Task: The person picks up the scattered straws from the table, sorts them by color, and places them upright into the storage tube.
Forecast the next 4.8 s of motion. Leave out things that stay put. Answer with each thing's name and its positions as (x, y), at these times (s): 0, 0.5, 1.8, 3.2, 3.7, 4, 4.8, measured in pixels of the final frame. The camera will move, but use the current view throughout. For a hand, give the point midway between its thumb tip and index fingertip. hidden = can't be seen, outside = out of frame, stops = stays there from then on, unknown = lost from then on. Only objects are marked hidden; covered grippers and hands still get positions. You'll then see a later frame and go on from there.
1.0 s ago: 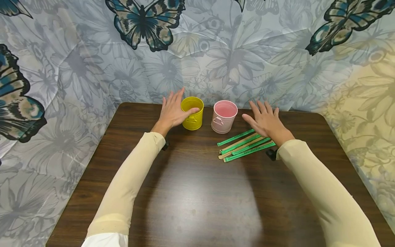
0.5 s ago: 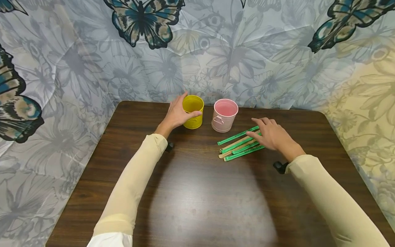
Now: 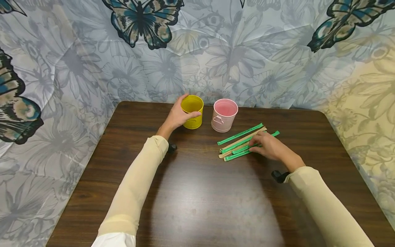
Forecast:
green wrapped straw: (250, 151) (252, 153) (246, 133) (203, 71) (198, 83) (196, 88) (190, 95)
right hand: (255, 149) (255, 153) (248, 132) (209, 74) (202, 84) (200, 89) (202, 94)

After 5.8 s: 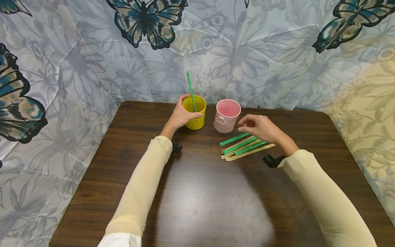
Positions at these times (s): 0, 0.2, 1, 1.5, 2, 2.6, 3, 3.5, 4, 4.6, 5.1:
green wrapped straw: (259, 144) (259, 144) (260, 144) (259, 144) (259, 139) (250, 129) (238, 115) (223, 87) (200, 80) (196, 93) (199, 97)
right hand: (244, 127) (251, 137) (255, 149) (254, 148) (253, 141) (248, 127) (238, 113) (224, 83) (201, 77) (200, 88) (204, 94)

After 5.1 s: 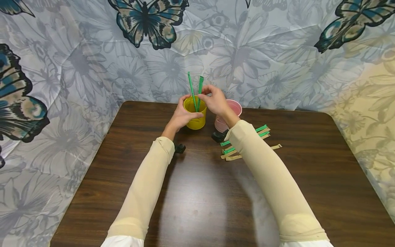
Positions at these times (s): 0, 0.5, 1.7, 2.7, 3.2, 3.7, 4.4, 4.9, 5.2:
green wrapped straw: (244, 135) (244, 135) (244, 135) (244, 135) (244, 135) (244, 135) (244, 139) (242, 133) (238, 124)
right hand: (205, 94) (211, 93) (244, 132) (246, 144) (245, 143) (245, 143) (245, 140) (241, 132) (238, 122)

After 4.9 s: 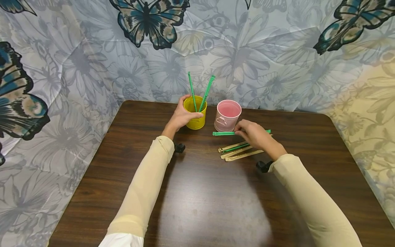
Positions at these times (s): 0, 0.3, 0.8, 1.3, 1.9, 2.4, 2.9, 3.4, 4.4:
green wrapped straw: (242, 133) (238, 124) (227, 98) (211, 74) (203, 87) (201, 94) (208, 98) stops
right hand: (241, 133) (237, 122) (230, 98) (216, 75) (208, 86) (207, 95) (213, 98) (224, 101) (245, 140)

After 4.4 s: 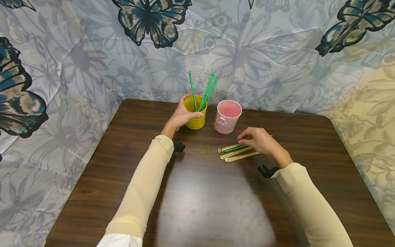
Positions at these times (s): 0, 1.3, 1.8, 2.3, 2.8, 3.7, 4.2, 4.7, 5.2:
green wrapped straw: (246, 145) (246, 146) (246, 135) (233, 112) (217, 80) (201, 94) (199, 97) (202, 96) (202, 96)
right hand: (245, 141) (246, 147) (244, 134) (236, 113) (219, 79) (205, 94) (203, 99) (216, 97) (231, 110)

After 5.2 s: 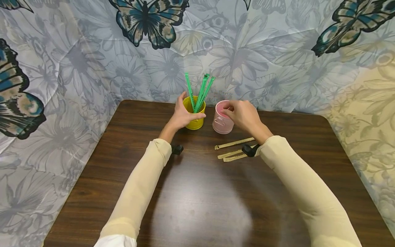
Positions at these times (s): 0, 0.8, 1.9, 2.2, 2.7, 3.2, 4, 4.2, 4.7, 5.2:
brown paper-wrapped straw: (243, 151) (243, 151) (247, 153) (247, 152) (254, 143) (259, 114) (239, 89) (236, 93) (235, 99) (230, 99)
left hand: (199, 101) (232, 106) (234, 109) stops
right hand: (229, 110) (243, 142) (246, 155) (247, 153) (251, 143) (261, 114) (245, 88) (241, 94) (241, 100) (249, 114)

